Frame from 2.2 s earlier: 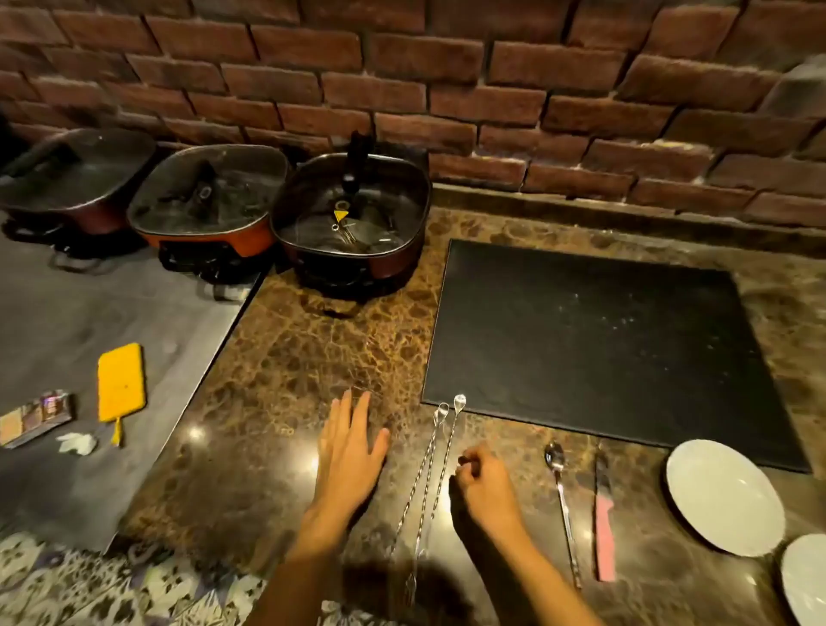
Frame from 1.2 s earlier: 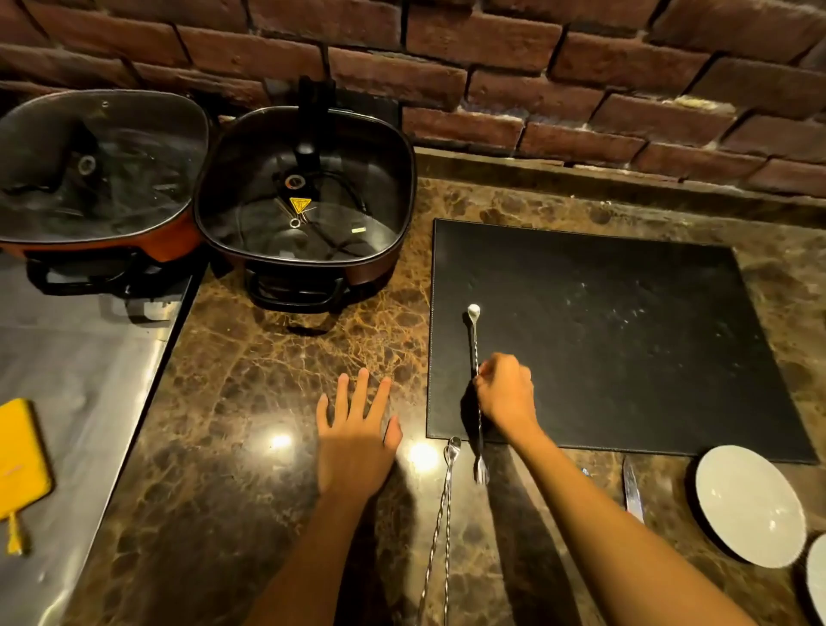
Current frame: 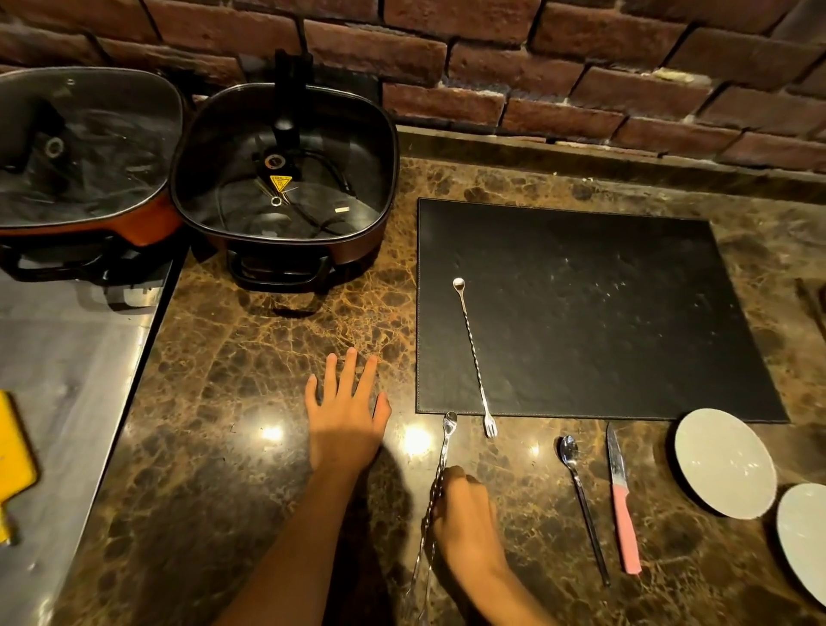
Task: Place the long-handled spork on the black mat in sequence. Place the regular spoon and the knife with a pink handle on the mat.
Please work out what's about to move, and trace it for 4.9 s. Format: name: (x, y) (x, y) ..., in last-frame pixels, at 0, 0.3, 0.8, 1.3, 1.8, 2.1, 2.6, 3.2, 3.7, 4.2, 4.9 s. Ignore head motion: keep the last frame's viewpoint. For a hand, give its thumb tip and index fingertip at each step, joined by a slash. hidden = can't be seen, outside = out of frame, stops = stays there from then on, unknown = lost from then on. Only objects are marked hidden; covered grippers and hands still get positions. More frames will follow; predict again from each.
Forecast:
long twisted metal spork: (435, 516) (440, 513) (478, 509) (468, 427) (461, 359) stops
long twisted metal spork: (430, 507) (430, 507) (430, 507) (430, 507) (430, 507) (430, 507) (435, 426) (430, 351) stops
regular metal spoon: (582, 505) (582, 505) (582, 505) (582, 505) (582, 505) (582, 505) (582, 505) (579, 495) (577, 487) (579, 484) (542, 345)
left hand: (376, 395)/(365, 357) (376, 393)/(365, 358) (375, 393)/(365, 358) (375, 394)/(365, 358) (378, 395)/(366, 359) (378, 398)/(366, 360) (378, 396)/(365, 360) (378, 396)/(366, 360) (509, 453)/(520, 414) (549, 510)/(541, 456) (544, 507)/(540, 460)
right hand: (451, 507)/(441, 493) (456, 500)/(445, 487) (482, 493)/(474, 486) (473, 408)/(468, 407) (463, 330)/(462, 333) (450, 423)/(452, 431) (447, 392)/(443, 394) (474, 320)/(472, 326) (576, 493)/(589, 495) (591, 494)/(591, 495) (561, 345)/(567, 347)

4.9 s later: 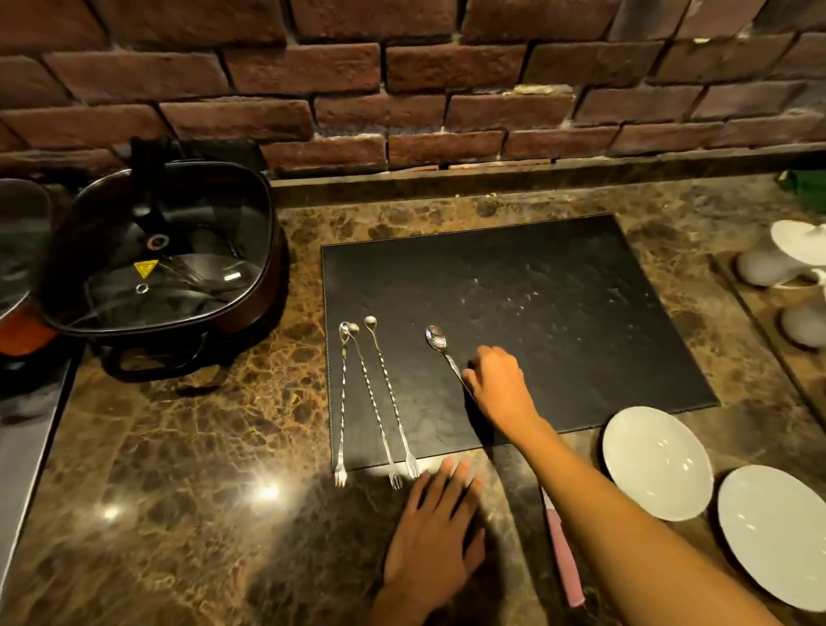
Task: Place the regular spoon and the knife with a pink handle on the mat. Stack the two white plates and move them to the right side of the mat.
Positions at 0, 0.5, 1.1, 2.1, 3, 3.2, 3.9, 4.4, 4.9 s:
knife with pink handle: (556, 529) (561, 523) (522, 365) stops
white plate: (777, 536) (777, 536) (777, 536) (747, 528) (651, 459) (648, 461) (647, 381) (644, 360) (651, 360)
left hand: (479, 549)/(474, 496) (518, 544)/(520, 489) (524, 538)/(524, 489) (752, 568)/(768, 574) (635, 484)/(661, 488) (631, 489)/(650, 498) (621, 393)/(629, 388) (607, 368)/(610, 371) (340, 504)/(328, 488)
right hand: (471, 372)/(478, 373) (559, 551)/(563, 542) (518, 378)/(529, 377) outside (725, 453)/(717, 458) (719, 457)/(714, 463) (701, 379)/(689, 379) (697, 358)/(684, 364) (582, 498)/(590, 496)

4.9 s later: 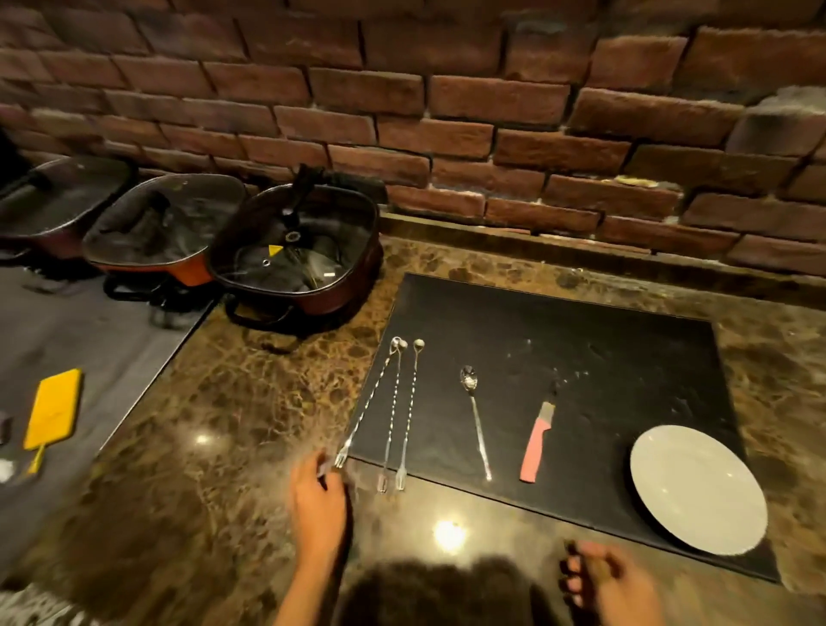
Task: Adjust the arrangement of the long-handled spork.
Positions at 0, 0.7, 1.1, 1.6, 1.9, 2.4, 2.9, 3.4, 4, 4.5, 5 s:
long twisted metal spork: (410, 413) (410, 413) (410, 413) (410, 413) (410, 413) (410, 413) (410, 413) (409, 408) (409, 394) stops
long twisted metal spork: (392, 414) (392, 414) (392, 414) (392, 414) (392, 414) (393, 406) (392, 388) stops
left hand: (329, 478)/(326, 462) (297, 400)/(296, 375) (300, 402)/(297, 373) (300, 401)/(298, 372) (302, 402)/(298, 374) (300, 400)/(297, 373) (300, 400)/(297, 373) (301, 402)/(297, 374) (301, 403)/(296, 375) (301, 402)/(297, 376) (441, 546)/(461, 499)
right hand: (545, 588)/(555, 591) (374, 389)/(377, 392) (381, 380)/(379, 386) (382, 368)/(385, 372) (383, 368)/(380, 370) (399, 401)/(397, 402) (398, 377)/(396, 382) (409, 395)/(413, 396) (414, 387)/(411, 389) (437, 393)/(436, 399) (476, 425)/(481, 426)

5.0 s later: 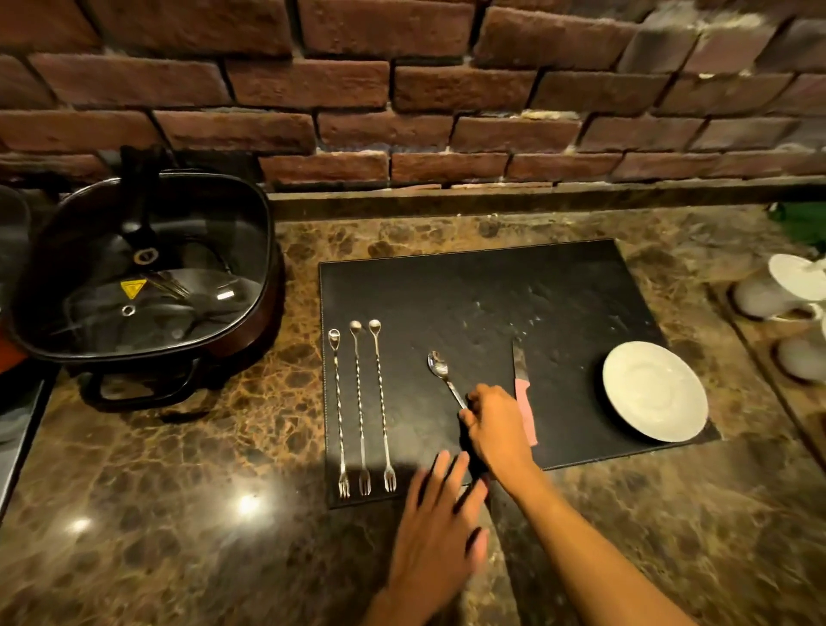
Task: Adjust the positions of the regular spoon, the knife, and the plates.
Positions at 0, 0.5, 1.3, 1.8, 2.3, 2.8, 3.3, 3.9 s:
regular metal spoon: (462, 405) (442, 396) stops
knife with pink handle: (523, 388) (523, 388) (523, 388) (521, 392) (495, 386) stops
white plate: (654, 391) (654, 391) (654, 391) (654, 391) (654, 391) (654, 391) (629, 375) (607, 357)
left hand: (479, 547)/(477, 490) (480, 557)/(476, 504) (481, 557)/(473, 507) (518, 563)/(507, 512) (524, 570)/(512, 510) (618, 431)/(592, 402) (616, 396)/(596, 371) (578, 374)/(544, 354)
right hand: (467, 411)/(472, 410) (452, 398)/(453, 402) (441, 387)/(449, 393) (518, 400)/(526, 401) (491, 394)/(503, 386) (714, 397)/(707, 381) (672, 383)/(663, 362) (659, 351)/(651, 338)

